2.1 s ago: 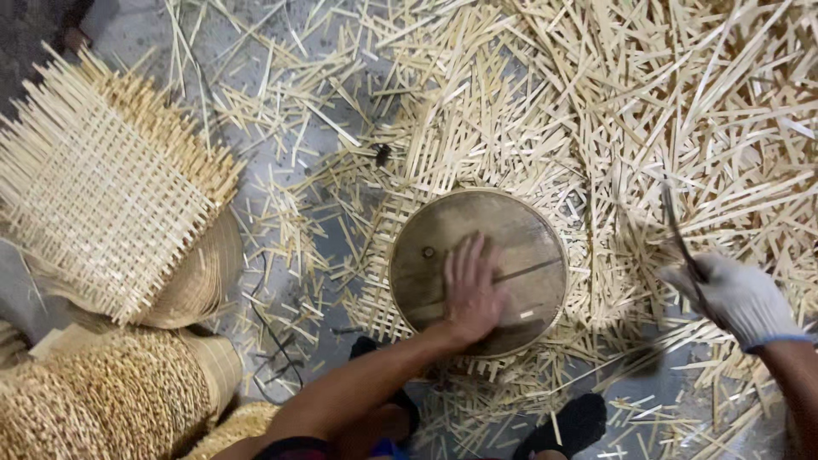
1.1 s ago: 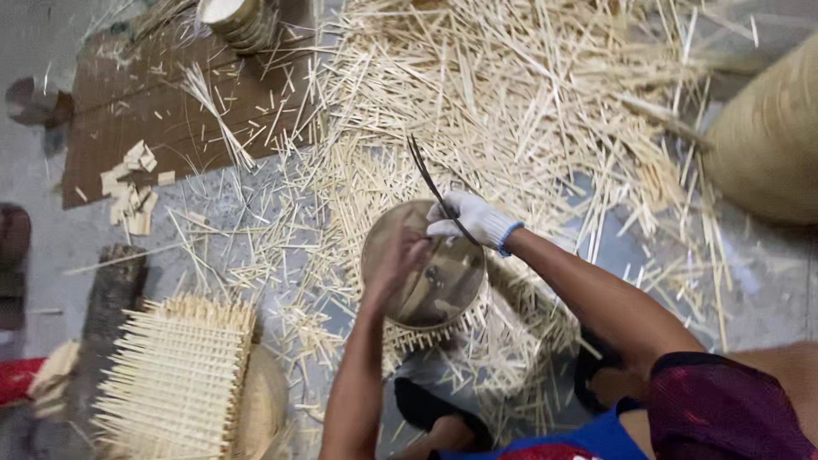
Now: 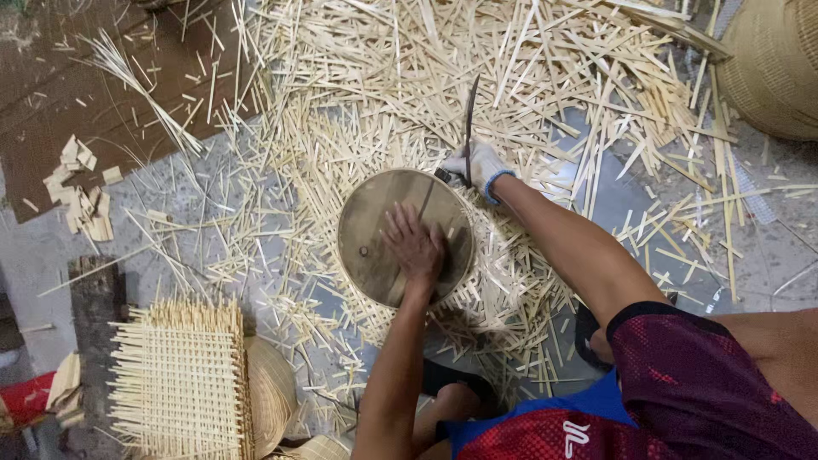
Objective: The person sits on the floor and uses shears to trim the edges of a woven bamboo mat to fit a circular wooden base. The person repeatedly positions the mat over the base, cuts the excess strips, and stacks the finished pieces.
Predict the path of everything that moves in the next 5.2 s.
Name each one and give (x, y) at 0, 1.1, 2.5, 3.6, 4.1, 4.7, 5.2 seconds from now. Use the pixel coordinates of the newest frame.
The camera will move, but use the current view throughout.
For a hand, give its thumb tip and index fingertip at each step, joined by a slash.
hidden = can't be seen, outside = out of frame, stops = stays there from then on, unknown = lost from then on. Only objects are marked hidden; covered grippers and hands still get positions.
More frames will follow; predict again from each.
metal shears: (469, 133) (342, 179) (487, 251) (470, 260) (477, 252) (477, 231) (485, 216)
small black clip: (442, 175) hidden hidden (393, 291) stops
woven bamboo mat: (405, 238) (409, 247) (427, 212) (432, 218) (431, 220) (425, 214) (415, 213)
left hand: (435, 222)/(408, 203) (446, 321)/(456, 323) (439, 201)/(409, 183) (436, 205)/(410, 185) stops
right hand: (446, 164)/(453, 164) (367, 201)/(372, 187) (463, 268)/(469, 270) (466, 270)/(478, 276) (473, 254)/(484, 257) (480, 241)/(486, 244) (485, 225)/(479, 215)

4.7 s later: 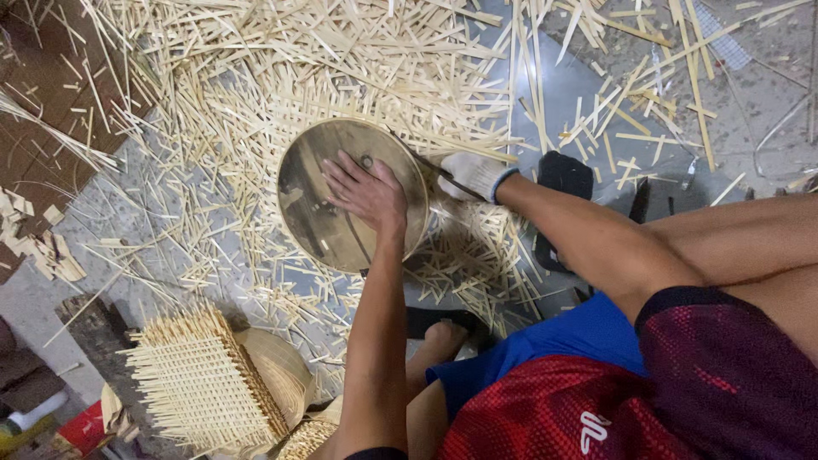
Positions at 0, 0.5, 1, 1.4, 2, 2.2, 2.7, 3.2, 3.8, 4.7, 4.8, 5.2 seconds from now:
metal shears: (438, 171) (434, 156) (407, 132) (400, 118) (390, 98) outside (422, 103) (469, 182) (444, 194) (445, 169) (444, 164) (429, 145)
woven bamboo mat: (373, 174) (362, 176) (352, 181) (353, 181) (348, 186) (349, 186) (347, 179) (367, 169) (370, 170) (367, 174) (367, 174) (362, 179)
right hand: (443, 182)/(454, 181) (435, 168)/(430, 155) (424, 144)/(429, 131) (421, 115)/(423, 117) (405, 109)/(418, 105) outside/(409, 42) (398, 132)/(401, 128) (447, 203)/(452, 204) (442, 214)/(454, 213) (443, 184)/(457, 175) (441, 176)/(456, 172) (439, 163)/(455, 156)

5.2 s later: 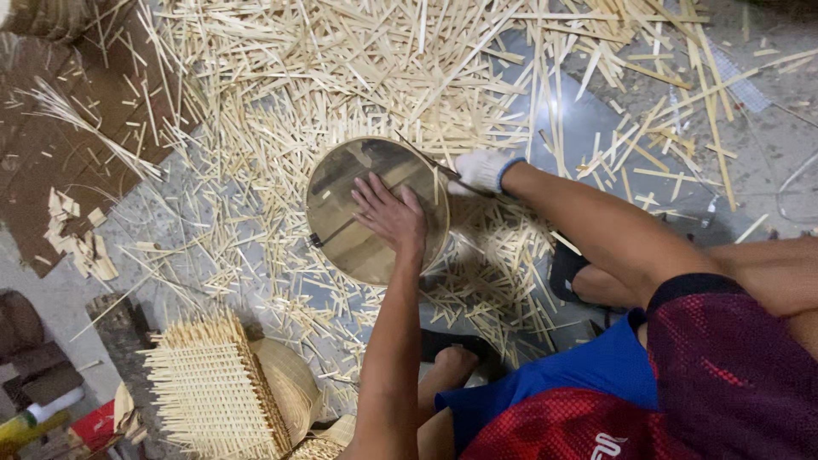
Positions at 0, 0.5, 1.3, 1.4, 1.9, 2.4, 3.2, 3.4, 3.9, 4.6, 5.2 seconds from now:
metal shears: (444, 170) (431, 153) (424, 130) (424, 109) (429, 110) (476, 195) (466, 200) (465, 192) (463, 177) (440, 154) (424, 134)
right hand: (452, 187)/(468, 182) (450, 168)/(455, 159) (437, 145)/(456, 134) (428, 112)/(443, 118) (410, 154)/(417, 152) (453, 219)/(453, 218) (465, 219)/(482, 211) (464, 206)/(477, 200) (467, 189)/(478, 184) (450, 166)/(463, 156) (447, 134)/(458, 131)

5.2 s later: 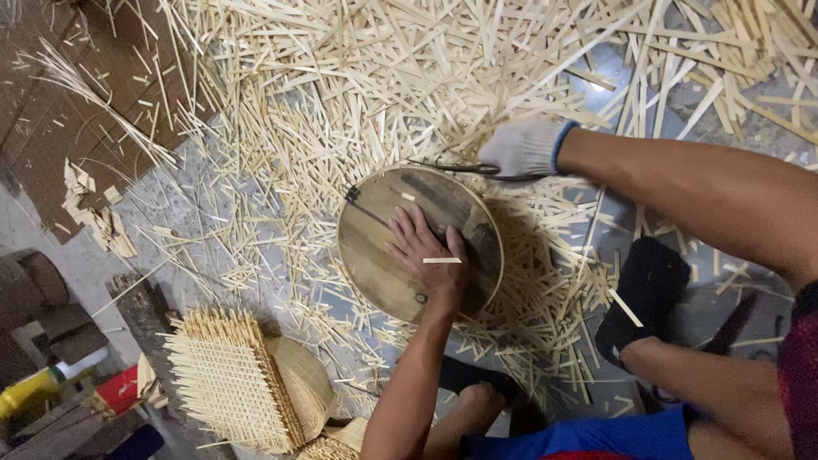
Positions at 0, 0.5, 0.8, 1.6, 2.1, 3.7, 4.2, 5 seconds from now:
metal shears: (469, 169) (455, 164) (501, 128) (546, 212) (562, 216) (527, 170) (534, 189) (543, 213)
round wooden disc: (419, 244) (426, 248) (425, 246) (480, 226) (481, 214) (306, 327) stops
small black clip: (351, 194) (351, 194) (351, 194) (375, 183) (325, 259) hidden hidden hidden
left hand: (451, 228)/(413, 206) (456, 231)/(417, 208) (455, 235)/(415, 213) (369, 168)/(381, 172) (381, 250)/(386, 251) outside outside outside
right hand: (497, 175)/(509, 170) (482, 164)/(490, 158) (480, 174)/(491, 169) (525, 258)/(541, 250) (539, 253)/(558, 233) (556, 217)/(568, 176) unknown

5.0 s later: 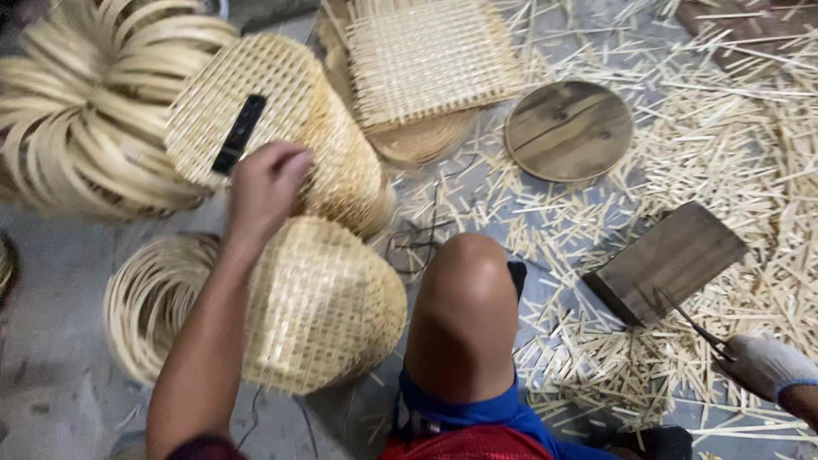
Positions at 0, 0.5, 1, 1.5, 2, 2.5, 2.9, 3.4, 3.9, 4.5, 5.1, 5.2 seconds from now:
metal shears: (706, 335) (749, 438) (758, 406) (792, 294) (726, 344) (743, 331) (669, 290) (717, 316) (766, 330) (797, 346) (746, 337) (736, 342)
woven bamboo mat: (428, 54) (425, 76) (400, 58) (617, 104) (671, 272) (669, 287) (669, 287) (669, 287) (669, 287) (669, 287) (667, 279) (656, 278)
woven bamboo mat: hidden hidden hidden (406, 67) (406, 67) (406, 67) (421, 45) (407, 60) (405, 27) (752, 251) (696, 281) (684, 280)
left hand: (302, 161)/(303, 154) (394, 124)/(394, 130) (365, 93)/(362, 95) (507, 158)/(497, 158) (580, 274)/(568, 271) (503, 159)/(498, 161) (390, 87)/(389, 92) (378, 99)/(379, 103) (380, 63)/(378, 69) (630, 264)/(619, 261) (610, 289)/(598, 285) (604, 290)/(592, 285)
right hand: (708, 368)/(734, 365) (745, 451)/(755, 446) (748, 429)/(775, 432) (752, 311)/(739, 322) (686, 333)/(686, 340) (705, 333)/(715, 340) (656, 311)/(680, 308) (692, 333)/(715, 341) (720, 334)/(743, 349) (729, 320)/(749, 330) (695, 332)/(708, 346) (694, 333)/(707, 349)

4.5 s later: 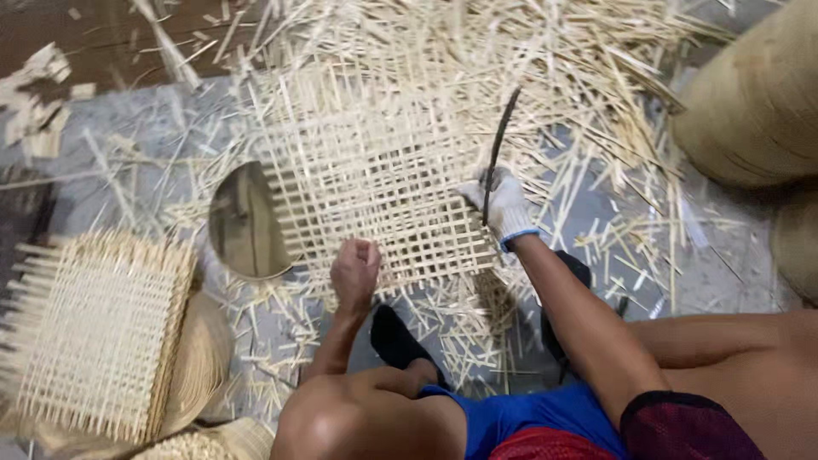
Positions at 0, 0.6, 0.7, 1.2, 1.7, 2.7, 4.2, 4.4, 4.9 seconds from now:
metal shears: (496, 156) (491, 172) (492, 180) (499, 184) (503, 204) (492, 193) (487, 198) (508, 194) (498, 262)
round wooden disc: (253, 220) (253, 220) (253, 220) (253, 220) (253, 220) (339, 207) (398, 214) (402, 217) (403, 220)
woven bamboo mat: (403, 211) (410, 213) (407, 219) (391, 223) (414, 227) (426, 217) (400, 218) stops
woven bamboo mat: (377, 179) (409, 205) (406, 211) (389, 216) (407, 223) (422, 211) (398, 213) stops
left hand: (372, 246)/(367, 251) (403, 256)/(396, 262) (403, 259)/(396, 266) (398, 263)/(391, 272) (335, 254)/(338, 260) (317, 280)/(325, 280) (367, 271)/(369, 293) (350, 262)/(354, 283) (424, 203)/(405, 190)
right hand: (460, 189)/(475, 178) (473, 204)/(488, 199) (473, 206)/(490, 202) (475, 203)/(492, 202) (481, 229)/(490, 225) (473, 227)/(490, 223) (468, 217)/(475, 216) (487, 208)/(493, 211) (490, 286)/(499, 280)

